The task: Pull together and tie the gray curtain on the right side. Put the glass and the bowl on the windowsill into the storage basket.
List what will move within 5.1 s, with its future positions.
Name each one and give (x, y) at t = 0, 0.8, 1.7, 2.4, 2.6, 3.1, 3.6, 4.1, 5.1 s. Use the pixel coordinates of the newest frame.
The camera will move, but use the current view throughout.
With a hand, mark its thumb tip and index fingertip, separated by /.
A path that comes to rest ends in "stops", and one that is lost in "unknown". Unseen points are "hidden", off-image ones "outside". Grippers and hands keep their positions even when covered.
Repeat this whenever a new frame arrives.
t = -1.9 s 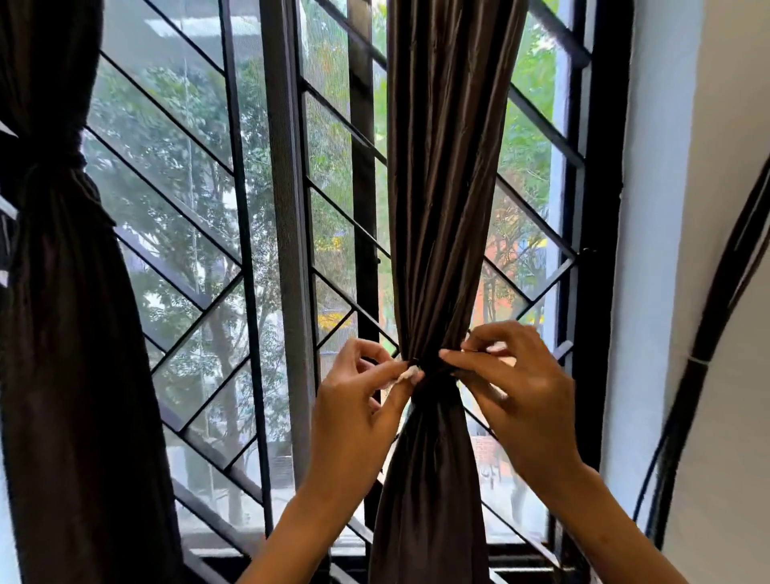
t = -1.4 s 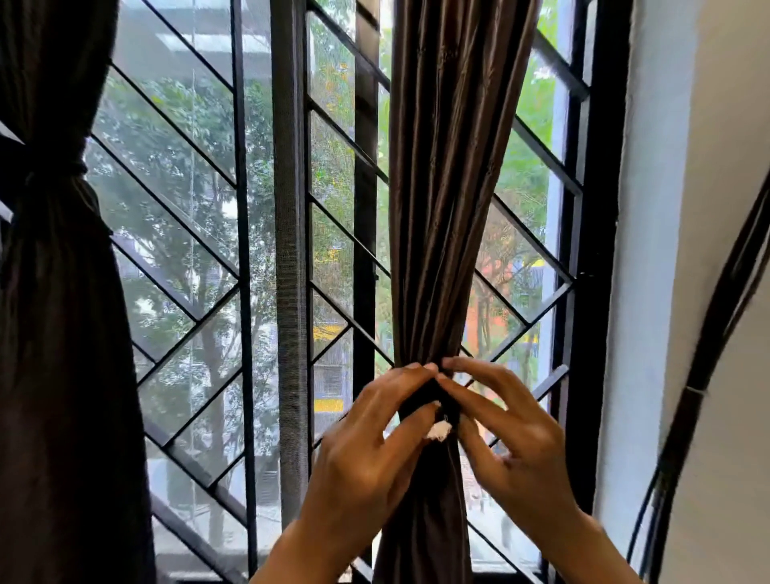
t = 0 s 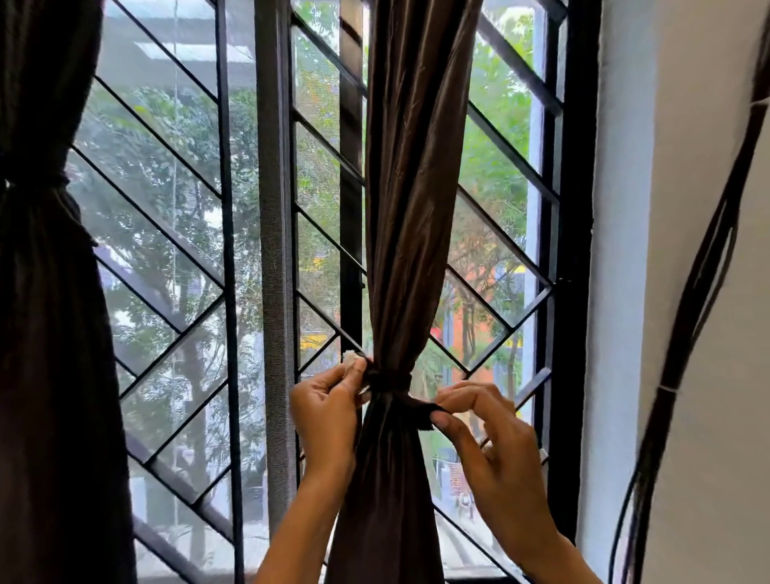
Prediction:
dark gray-brown curtain: (407, 283) (465, 268) (499, 287) (497, 292) outside stops
dark fabric curtain tieback: (390, 383) (466, 386) (493, 387) (502, 400) (486, 405) hidden hidden hidden hidden
left hand: (363, 361)/(370, 356) (464, 378)/(434, 400) (473, 383)/(456, 404) (488, 394)/(465, 383) (445, 442)/(428, 420) outside outside outside outside
right hand: (436, 406)/(436, 412) (444, 406)/(462, 381) (484, 399)/(493, 377) (511, 407)/(511, 382) (496, 466)/(487, 448) outside outside outside outside

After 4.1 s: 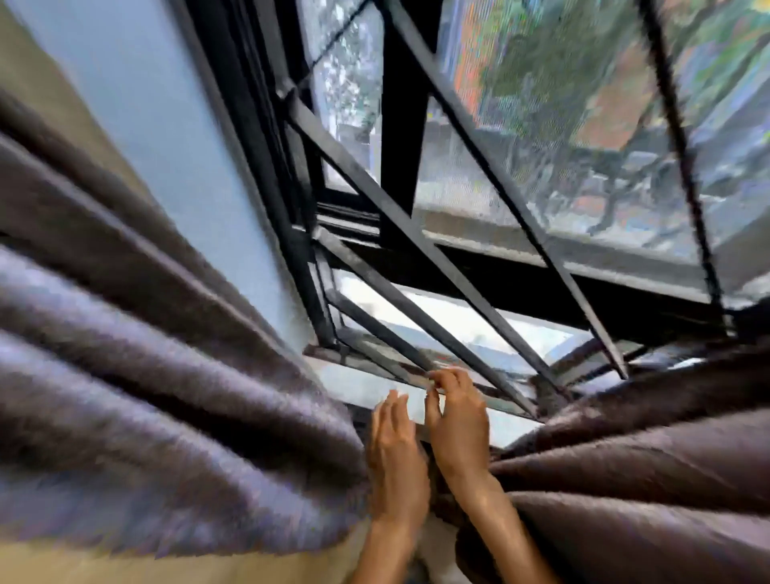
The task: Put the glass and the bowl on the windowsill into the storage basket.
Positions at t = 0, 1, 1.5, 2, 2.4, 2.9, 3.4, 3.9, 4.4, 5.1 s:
clear glass cup: hidden (389, 405) (400, 565) outside hidden outside outside stops
left hand: (407, 431)/(409, 390) (389, 422)/(376, 391) outside/(389, 555) outside unknown
right hand: (432, 387)/(425, 379) (399, 411)/(398, 421) outside outside unknown

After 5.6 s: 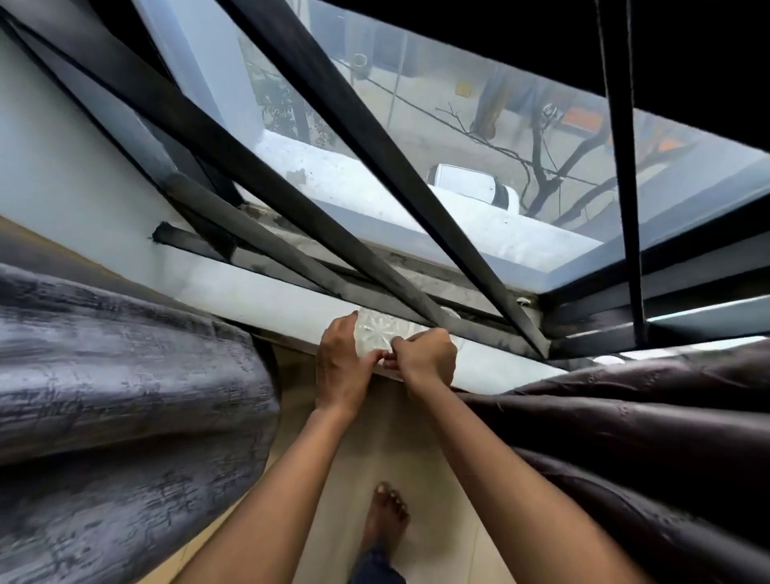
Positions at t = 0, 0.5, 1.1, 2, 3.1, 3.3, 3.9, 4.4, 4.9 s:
clear glass cup: (377, 334) (297, 580) hidden hidden hidden hidden hidden hidden hidden
clear glass cup: hidden (434, 353) (434, 353) (434, 353) (434, 353) (434, 353) (434, 353) (434, 353) (421, 364)
left hand: (380, 351)/(358, 315) outside/(265, 573) unknown
right hand: (388, 337)/(396, 347) (320, 583)/outside unknown

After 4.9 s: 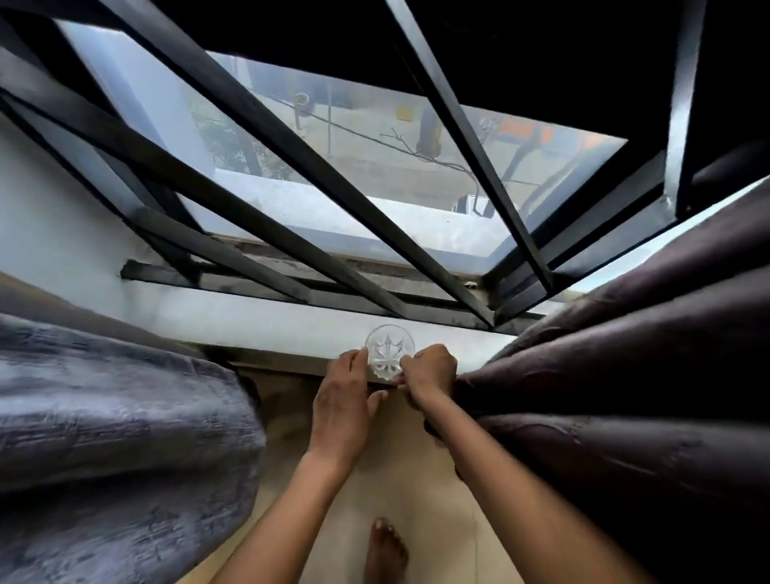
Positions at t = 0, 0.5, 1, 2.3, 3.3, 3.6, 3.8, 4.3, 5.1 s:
clear glass cup: (389, 352) outside hidden hidden hidden hidden hidden hidden hidden
small white bowl: (567, 358) (567, 358) (567, 358) (567, 358) (567, 358) (567, 358) (566, 350) (602, 411) hidden
left hand: (385, 387)/(368, 344) outside unknown
right hand: (400, 363)/(401, 369) outside unknown

